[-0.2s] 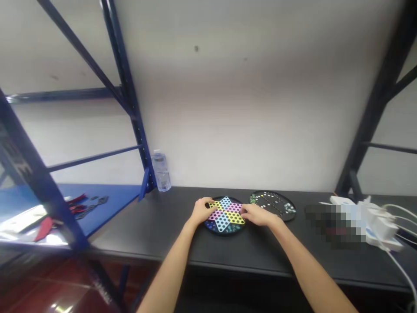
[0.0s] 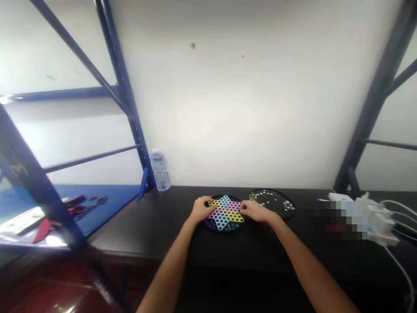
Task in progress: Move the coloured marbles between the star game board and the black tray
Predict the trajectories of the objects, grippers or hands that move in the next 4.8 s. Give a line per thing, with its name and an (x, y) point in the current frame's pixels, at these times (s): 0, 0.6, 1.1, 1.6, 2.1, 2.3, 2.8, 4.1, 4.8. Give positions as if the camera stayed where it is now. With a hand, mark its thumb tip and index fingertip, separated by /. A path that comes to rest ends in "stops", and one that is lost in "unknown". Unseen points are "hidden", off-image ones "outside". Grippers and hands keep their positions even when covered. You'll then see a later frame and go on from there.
bunch of red marbles: (244, 209) (253, 201) (247, 208) (250, 202) (256, 201) (253, 203) (247, 210) hidden (265, 188)
right hand: (241, 210)/(242, 212) (249, 188)/(252, 198) (246, 209)/(244, 211) (245, 199)/(246, 204) (249, 194)/(251, 198) (244, 197)/(249, 205) (244, 217)/(243, 218) unknown

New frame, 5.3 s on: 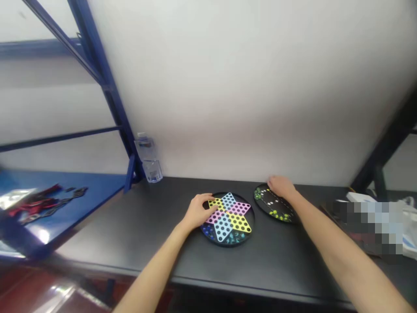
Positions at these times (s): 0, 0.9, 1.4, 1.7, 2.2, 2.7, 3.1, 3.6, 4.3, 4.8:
bunch of light blue marbles: (235, 237) (235, 237) (235, 237) (235, 237) (235, 237) (235, 237) (235, 237) (235, 237) (243, 217) (247, 205)
left hand: (217, 206)/(216, 200) (216, 206)/(216, 200) (216, 206)/(215, 200) (216, 206)/(215, 200) (216, 206)/(215, 200) (216, 206)/(215, 201) (217, 208)/(215, 202) (215, 208)/(206, 208) (213, 193)/(208, 199) (213, 199)/(210, 202)
right hand: (268, 181)/(271, 183) (281, 177)/(280, 179) (295, 187)/(290, 186) (286, 189)/(284, 188) (287, 188)/(284, 187) (277, 184)/(275, 183) (242, 214)/(239, 214) (244, 219)/(246, 219) (247, 209)/(245, 207) (244, 205)/(245, 206)

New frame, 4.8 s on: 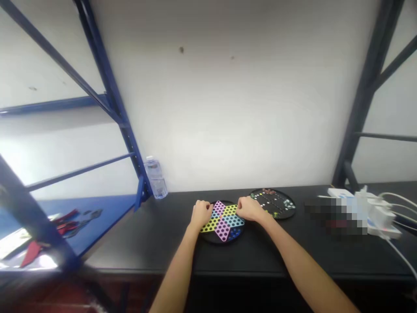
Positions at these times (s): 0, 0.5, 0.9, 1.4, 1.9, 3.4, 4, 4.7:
bunch of light blue marbles: (240, 207) (248, 204) (242, 208) (250, 203) (243, 210) (250, 203) (243, 211) (247, 207)
left hand: (213, 206)/(212, 209) (206, 199)/(209, 203) (198, 200)/(201, 204) (200, 202)/(202, 206) (201, 203)/(203, 207) stops
right hand: (240, 208)/(241, 209) (244, 192)/(243, 199) (242, 211)/(240, 213) (247, 189)/(245, 198) (240, 211)/(239, 212) (242, 193)/(247, 203) (240, 214)/(241, 211) (240, 192)/(246, 201)

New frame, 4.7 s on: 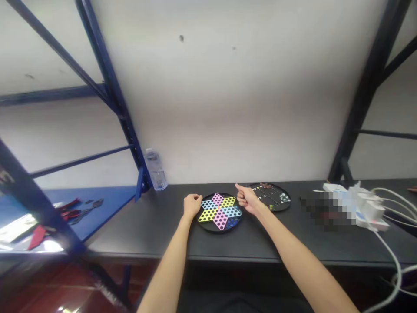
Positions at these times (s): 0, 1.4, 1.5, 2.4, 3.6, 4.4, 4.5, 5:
bunch of light blue marbles: (242, 198) (248, 195) (249, 193) (242, 207) hidden (264, 193) stops
right hand: (237, 184)/(242, 194) (245, 183)/(244, 190) (246, 182)/(247, 190) (240, 213)/(239, 214) unknown

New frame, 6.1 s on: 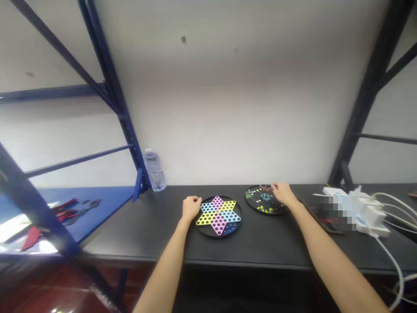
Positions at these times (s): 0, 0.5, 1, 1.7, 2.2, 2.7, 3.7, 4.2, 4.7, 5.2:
bunch of dark blue marbles: (229, 229) (229, 229) (229, 229) (229, 229) (229, 229) (229, 225) (238, 220) (233, 227) (244, 219) (238, 226)
right hand: (273, 185)/(273, 189) (268, 192)/(264, 192) (270, 193)/(265, 191) (271, 189)/(268, 189) (234, 221)/(232, 219) (228, 229)/(224, 225) (232, 220)/(238, 222) (229, 229)/(233, 230) (239, 204)/(240, 213) (233, 226)/(237, 226)

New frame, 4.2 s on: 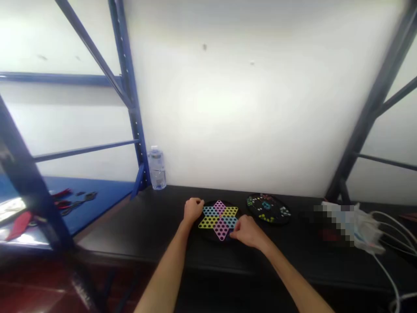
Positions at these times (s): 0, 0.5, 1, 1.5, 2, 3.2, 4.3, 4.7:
bunch of dark blue marbles: (236, 232) (248, 225) (241, 232) (246, 223) (249, 223) (237, 231) (240, 229) (234, 233)
right hand: (233, 234)/(237, 235) (246, 209)/(246, 218) (237, 231)/(240, 231) (238, 215)/(238, 221) (245, 206)/(249, 218) (234, 233)/(237, 234) (237, 229)/(239, 232) (231, 235)/(233, 236)

